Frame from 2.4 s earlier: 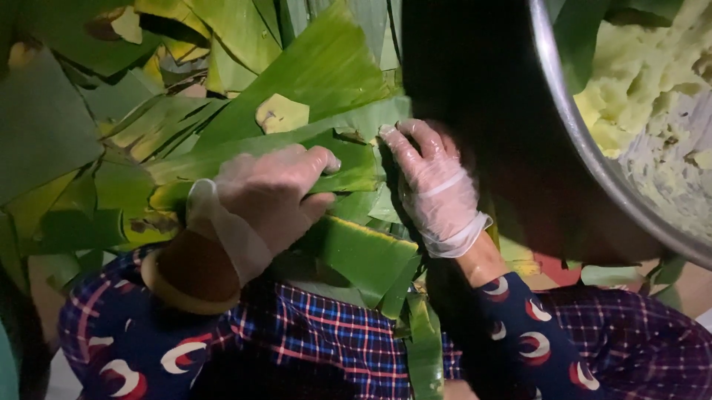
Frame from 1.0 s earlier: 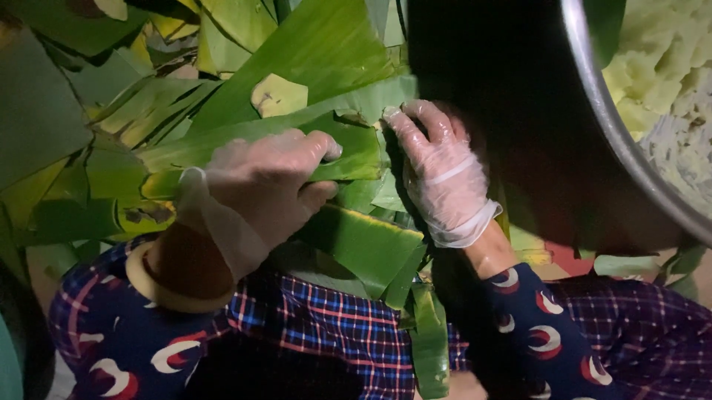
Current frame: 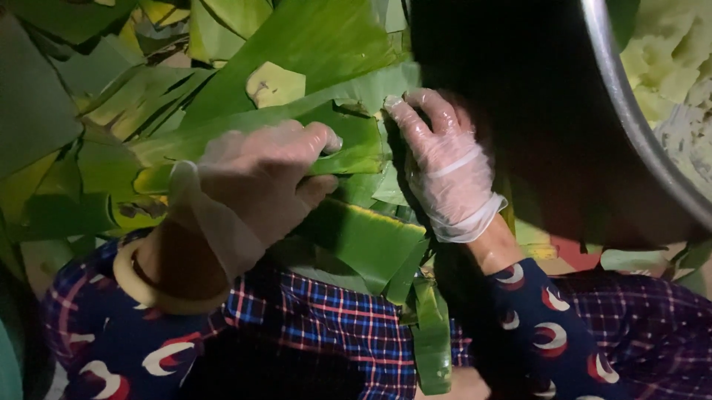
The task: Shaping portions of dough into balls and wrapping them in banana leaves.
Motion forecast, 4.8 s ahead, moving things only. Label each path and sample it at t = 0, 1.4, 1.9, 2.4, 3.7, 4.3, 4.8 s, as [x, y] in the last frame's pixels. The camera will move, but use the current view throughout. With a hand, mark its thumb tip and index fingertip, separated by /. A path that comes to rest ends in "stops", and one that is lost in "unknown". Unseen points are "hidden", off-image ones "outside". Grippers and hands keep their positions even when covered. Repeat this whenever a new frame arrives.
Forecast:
folded glossy banana leaf piece: [307, 148] [306, 146] [307, 151] [313, 149] [402, 189] [388, 211] [377, 292]
left hand: [320, 181]/[322, 141] [319, 178]/[322, 141] [326, 167]/[321, 129] [323, 164]/[324, 139] [423, 200]/[435, 141] [401, 213]/[394, 154] [342, 275]/[335, 245]
right hand: [415, 139]/[393, 102] [412, 142]/[391, 100] [414, 141]/[392, 101] [399, 145]/[385, 95] [420, 192]/[429, 170] [465, 216]/[507, 133] [467, 179]/[469, 141]

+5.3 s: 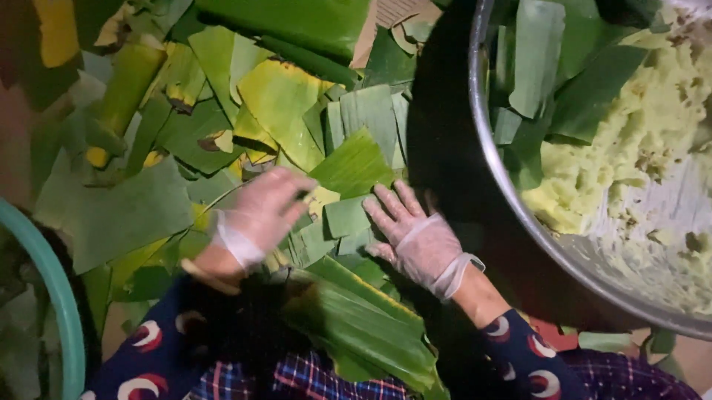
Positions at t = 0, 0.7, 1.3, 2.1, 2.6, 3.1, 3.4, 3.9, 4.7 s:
pale banana leaf strips with dough: [354, 220] [345, 223] [360, 212] [390, 191] outside outside outside stops
large bright green tapered banana leaf: [347, 172] [347, 172] [347, 172] [347, 172] [347, 172] [347, 172] [347, 172] [335, 183] [218, 189]
left hand: [299, 205]/[315, 185] [312, 220]/[330, 204] [335, 210]/[349, 202] [373, 235]/[350, 209] outside outside [246, 291]/[259, 252] [367, 231]/[388, 214] [168, 209]/[92, 157]
right hand: [378, 250]/[370, 203] [389, 203]/[383, 164] [336, 222]/[338, 176] unknown

